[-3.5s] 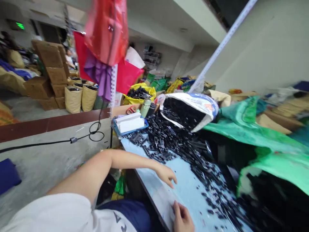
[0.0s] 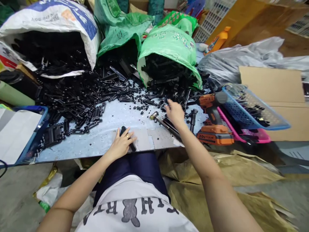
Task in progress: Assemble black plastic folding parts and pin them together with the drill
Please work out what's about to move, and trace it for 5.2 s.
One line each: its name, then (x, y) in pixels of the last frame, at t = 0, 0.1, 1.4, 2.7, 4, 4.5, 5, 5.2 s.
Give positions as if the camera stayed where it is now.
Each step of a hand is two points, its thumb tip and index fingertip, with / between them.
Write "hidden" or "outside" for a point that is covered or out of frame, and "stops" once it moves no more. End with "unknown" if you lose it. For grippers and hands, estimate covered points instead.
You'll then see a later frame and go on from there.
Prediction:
flat black plastic bar: (128, 140) (129, 139) (129, 145) (127, 139) (131, 145) (120, 140) (123, 144) (118, 145)
short black plastic link: hidden hidden (110, 144) (122, 146) hidden hidden hidden hidden
left hand: (128, 144)/(138, 137) (128, 142)/(137, 140) (138, 153)/(132, 137) (111, 137)/(115, 135) (126, 146)/(126, 143) (138, 142)/(136, 140) (131, 150)/(126, 150) (125, 149)/(124, 150)
right hand: (165, 106)/(167, 100) (182, 99)/(187, 93) (140, 148)/(143, 144) (140, 127)/(140, 126) unknown

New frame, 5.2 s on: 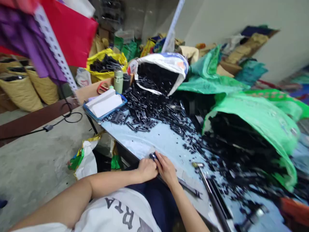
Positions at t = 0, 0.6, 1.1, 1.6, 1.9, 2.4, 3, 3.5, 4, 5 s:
small hammer with black handle: (212, 197) (212, 197) (212, 197) (212, 197) (212, 197) (212, 197) (212, 197) (212, 197) (212, 197) (207, 166)
flat black plastic bar: (155, 159) (156, 160) (167, 166) (164, 192) (159, 180) (161, 200) (163, 158) (161, 159) (165, 157) (164, 147)
forked black plastic arm: (188, 188) (188, 188) (179, 178) (201, 205) (183, 189) (184, 215) (193, 170) (187, 166) (185, 162) (180, 152)
left hand: (157, 168)/(154, 168) (157, 166)/(151, 166) (162, 169)/(165, 163) (171, 175)/(168, 185) (168, 165)/(159, 169) (173, 176)/(164, 182) (167, 152)/(157, 151) (166, 153)/(156, 154) (168, 150)/(159, 149) (163, 149)/(167, 147)
right hand: (157, 161)/(154, 152) (162, 163)/(155, 151) (172, 177)/(179, 171) (211, 202)/(186, 194) (186, 180)/(177, 186) (189, 216)/(181, 204) (166, 164)/(172, 156) (166, 166)/(169, 158) (169, 164)/(170, 152) (200, 171)/(199, 176)

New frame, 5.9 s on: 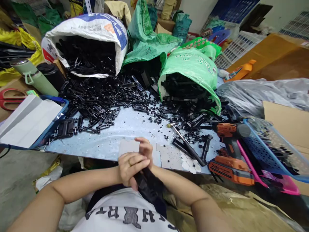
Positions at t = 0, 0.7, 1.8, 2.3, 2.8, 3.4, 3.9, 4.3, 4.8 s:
flat black plastic bar: (146, 185) (131, 123) stops
forked black plastic arm: (153, 182) (132, 119) stops
flat black plastic bar: hidden (152, 93) (140, 147) (142, 146) (140, 150) (135, 145) (135, 148) (138, 144) (137, 146)
forked black plastic arm: (206, 148) (206, 148) (206, 148) (206, 148) (180, 153) (147, 158) (154, 155) (153, 153) (158, 155)
short black plastic link: hidden hidden (133, 140) (131, 139) (130, 138) (121, 146) (119, 146) (125, 144) (126, 153)
left hand: (141, 184)/(149, 160) (109, 95)/(105, 93) (131, 144)/(133, 135) (137, 146)/(141, 137) (136, 149)/(144, 147) (140, 149)/(143, 144) (144, 158)/(142, 148) (151, 149)/(150, 140) (153, 121)/(153, 122)
right hand: (137, 154)/(130, 145) (152, 95)/(155, 95) (140, 140)/(136, 131) (141, 151)/(141, 137) (203, 137)/(212, 135) (147, 163)/(150, 157) (146, 158)/(149, 154) (150, 156)/(153, 152) (163, 125)/(162, 124)

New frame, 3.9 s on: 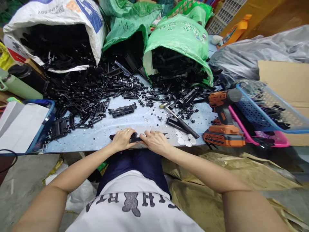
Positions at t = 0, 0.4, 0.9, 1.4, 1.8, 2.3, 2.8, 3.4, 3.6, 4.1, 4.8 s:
forked black plastic arm: (147, 138) (147, 137) (152, 137) (152, 137) (152, 137) (152, 137) (148, 136) (149, 135) (151, 136) (147, 135) (136, 132)
short black plastic link: (113, 137) (118, 133) (121, 142) (121, 142) (121, 143) (123, 143) (124, 146) hidden hidden hidden hidden
left hand: (138, 143)/(135, 134) (144, 133)/(142, 125) (143, 107)/(144, 107) (115, 130)/(118, 131) (118, 132)/(121, 129) (118, 135)/(121, 132) (125, 138)/(128, 132) (142, 142)/(139, 132) (141, 141)/(140, 132) (135, 143)/(134, 134) (135, 140)/(135, 126)
right hand: (140, 142)/(143, 138) (144, 140)/(148, 136) (154, 108)/(153, 107) (150, 107)/(149, 105) (148, 114)/(146, 112) (146, 128)/(147, 131) (143, 130)/(144, 131) (142, 134)/(141, 133) (144, 140)/(141, 132) (147, 141)/(155, 135) (131, 107)/(130, 103)

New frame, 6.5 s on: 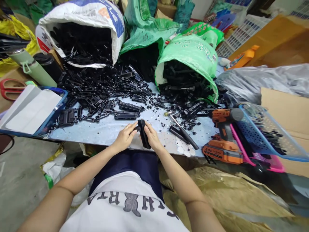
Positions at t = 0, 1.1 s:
flat black plastic bar: (144, 134) (136, 136)
short black plastic link: (136, 129) (122, 134)
left hand: (136, 130)/(140, 122) (136, 136)/(141, 133)
right hand: (145, 127)/(142, 120) (167, 100)/(161, 96)

